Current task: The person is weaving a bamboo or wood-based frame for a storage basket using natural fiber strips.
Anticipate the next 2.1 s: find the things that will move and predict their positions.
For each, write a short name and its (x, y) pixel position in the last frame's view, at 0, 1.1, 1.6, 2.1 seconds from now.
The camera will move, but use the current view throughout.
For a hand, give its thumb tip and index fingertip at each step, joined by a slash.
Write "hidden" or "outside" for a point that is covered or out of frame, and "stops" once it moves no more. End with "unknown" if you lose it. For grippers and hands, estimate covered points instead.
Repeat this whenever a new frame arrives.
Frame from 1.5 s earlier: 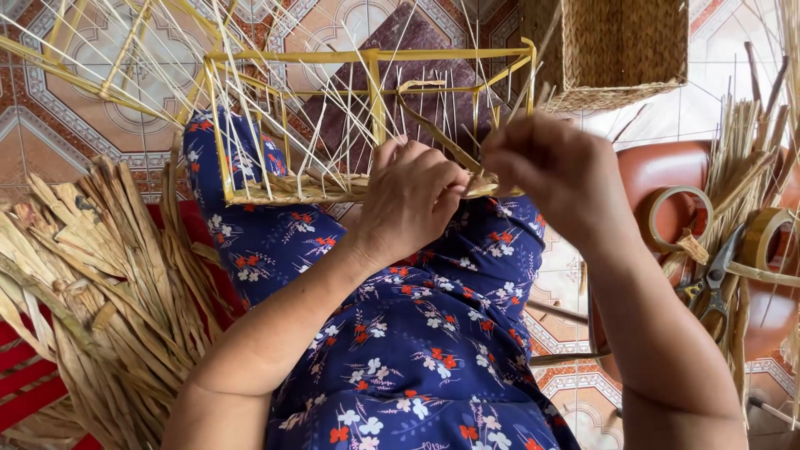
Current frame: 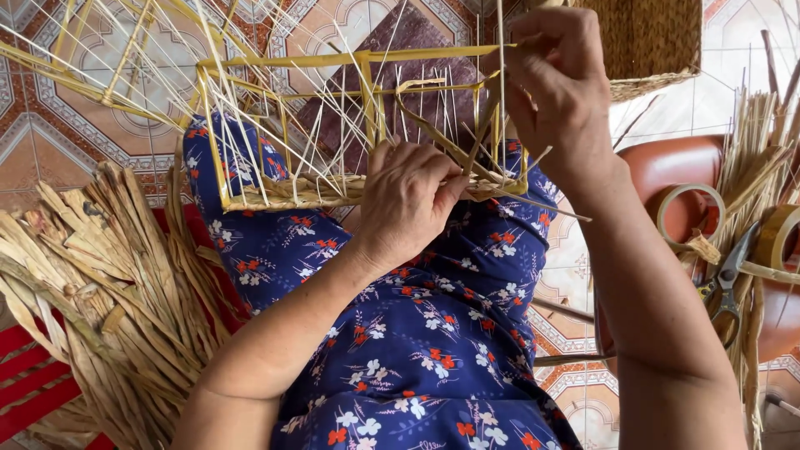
dried fiber weaving strip: (481, 131) (479, 170) (469, 165) (466, 266)
left hand: (467, 180)/(447, 180) (471, 206)/(452, 175) (461, 180)/(447, 184) (460, 182)/(442, 184)
right hand: (489, 73)/(493, 62) (468, 180)/(464, 157) (489, 226)/(490, 215) (504, 302)/(494, 290)

